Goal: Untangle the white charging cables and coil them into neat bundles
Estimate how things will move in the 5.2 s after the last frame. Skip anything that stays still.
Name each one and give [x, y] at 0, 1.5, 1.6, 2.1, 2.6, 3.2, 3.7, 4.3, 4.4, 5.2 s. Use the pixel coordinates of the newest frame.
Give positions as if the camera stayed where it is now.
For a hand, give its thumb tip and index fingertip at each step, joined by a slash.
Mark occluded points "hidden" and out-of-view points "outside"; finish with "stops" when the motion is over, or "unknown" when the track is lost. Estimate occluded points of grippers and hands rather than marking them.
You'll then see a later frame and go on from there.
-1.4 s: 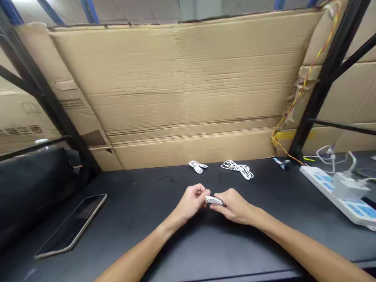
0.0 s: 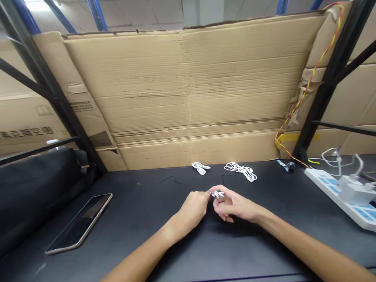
white charging cable: [218, 194] [224, 204] [224, 199] [219, 202] [201, 174] [198, 171] stops
white charging cable: [234, 168] [234, 168] [234, 168] [234, 168] [234, 168] [234, 168] [234, 168] [235, 167] [236, 168] [242, 163]
left hand: [210, 198]/[214, 205] [218, 201]/[222, 212] [217, 201]/[220, 210] [222, 211]/[217, 211] [201, 175]/[204, 179] [211, 201]/[207, 185] stops
right hand: [215, 210]/[211, 195] [222, 196]/[217, 205] [227, 195]/[216, 206] [219, 213]/[235, 220] [226, 176]/[226, 182] [219, 209]/[215, 187] [220, 206]/[216, 187] [242, 173]/[242, 170] [240, 172]/[242, 170] [248, 168]/[248, 167]

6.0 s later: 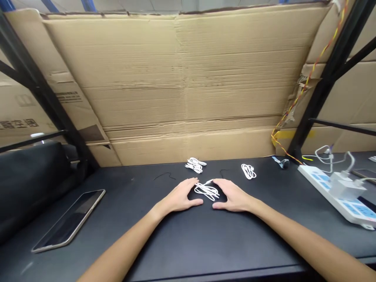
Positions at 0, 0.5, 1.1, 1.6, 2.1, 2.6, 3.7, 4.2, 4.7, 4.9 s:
white charging cable: [207, 190] [209, 187] [211, 189] [214, 185] [217, 192] [213, 190] [213, 195] [220, 198] [217, 176] [213, 177]
left hand: [203, 203]/[201, 180] [203, 192]/[201, 187] [204, 191]/[202, 188] [201, 188]/[204, 190] [207, 203]/[206, 210] [199, 185]/[196, 195] [203, 181]/[202, 187] [195, 174]/[197, 180] [170, 159]/[171, 162] [193, 175]/[195, 178]
right hand: [215, 207]/[211, 182] [214, 199]/[212, 185] [217, 185]/[220, 187] [220, 179]/[221, 177] [219, 180]/[219, 181] [222, 184]/[219, 182] [217, 183]/[216, 179] [218, 176]/[218, 184] [255, 153]/[256, 150] [229, 175]/[226, 173]

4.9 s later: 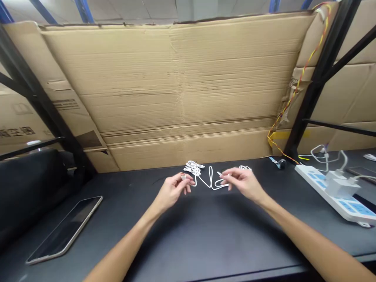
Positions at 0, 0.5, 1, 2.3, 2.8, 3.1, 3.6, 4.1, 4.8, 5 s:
white charging cable: [210, 180] [207, 192] [210, 203] [215, 197] [217, 183] [216, 178] [211, 163] [210, 195] [216, 202] [215, 205]
left hand: [190, 179]/[193, 182] [204, 199]/[209, 202] [204, 194]/[202, 194] [195, 182]/[197, 190] [195, 189]/[189, 186] [187, 183]/[181, 191] [161, 166]/[161, 172] [171, 166]/[174, 173] [199, 211]/[194, 205] [198, 205]/[194, 208]
right hand: [225, 177]/[223, 176] [214, 196]/[214, 195] [213, 192]/[216, 189] [223, 181]/[227, 186] [225, 181]/[230, 182] [237, 164]/[245, 171] [260, 162]/[262, 158] [240, 162]/[243, 165] [226, 179]/[231, 178] [218, 192]/[223, 186]

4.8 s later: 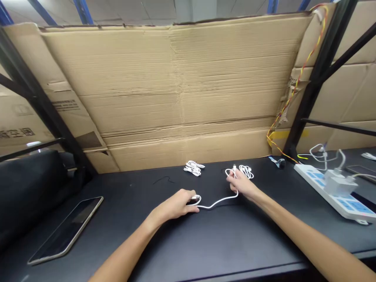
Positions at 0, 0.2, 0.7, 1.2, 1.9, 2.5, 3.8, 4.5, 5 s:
white charging cable: [216, 201] [216, 204] [209, 191] [209, 190] [211, 195] [222, 184] [209, 194] [211, 191] [208, 191]
black twist tie: [163, 179] [163, 179] [163, 179] [163, 179] [163, 179] [165, 178] hidden [212, 196] [211, 196]
left hand: [200, 210]/[195, 205] [198, 204]/[195, 207] [195, 196]/[201, 190] [207, 202]/[203, 201] [215, 215]/[218, 196] [159, 185]/[160, 181] [214, 196]/[215, 207] stops
right hand: [226, 179]/[231, 177] [219, 191]/[223, 185] [219, 195]/[221, 198] [210, 190]/[216, 194] [206, 199]/[207, 195] [214, 192]/[214, 191] [216, 201]/[213, 201] [213, 196]/[213, 202] [214, 198]/[215, 203]

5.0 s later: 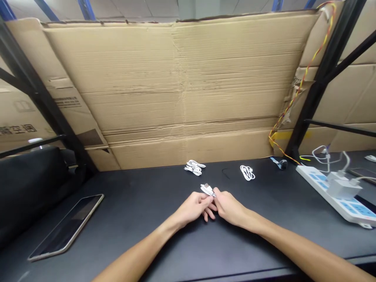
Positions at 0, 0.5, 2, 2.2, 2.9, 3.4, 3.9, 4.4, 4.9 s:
white charging cable: [209, 191] [210, 189] [206, 192] [207, 192] [217, 206] [209, 193] [211, 195] [213, 197] [211, 192]
black twist tie: [211, 197] [209, 198] hidden hidden [221, 209] [210, 191] [211, 192] stops
left hand: [215, 196]/[218, 208] [209, 190]/[216, 203] [215, 198]/[215, 207] [214, 199]/[214, 209] [214, 207]/[214, 218] [209, 194]/[209, 204] [210, 193]/[210, 204] [212, 196]/[213, 207] [206, 198]/[208, 200]
right hand: [214, 198]/[215, 203] [214, 196]/[215, 201] [218, 203]/[213, 201] [217, 203]/[213, 204] [210, 197]/[209, 194] [210, 198]/[207, 206] [213, 187]/[209, 212] [214, 192]/[209, 205] [211, 195]/[211, 200]

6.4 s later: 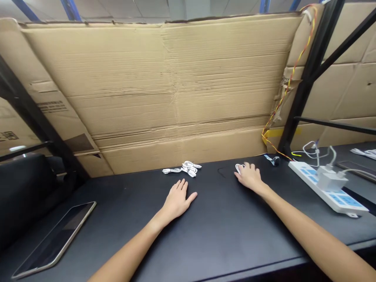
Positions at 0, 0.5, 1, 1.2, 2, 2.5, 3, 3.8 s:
white charging cable: [240, 168] [204, 188] [200, 202] [198, 201] [200, 195] [211, 200] [213, 204] [221, 173]
left hand: [196, 193]/[188, 183] [200, 200]/[192, 181] [204, 209]/[203, 185] [200, 215]/[198, 187] [191, 211]/[190, 185] [202, 199]/[206, 197] [211, 207]/[207, 211] [176, 173]/[175, 174]
right hand: [236, 172]/[238, 168] [217, 183]/[213, 175] [211, 205]/[208, 184] [212, 209]/[208, 186] [213, 209]/[209, 183] [208, 189]/[208, 192] [210, 193]/[214, 198] [257, 146]/[259, 153]

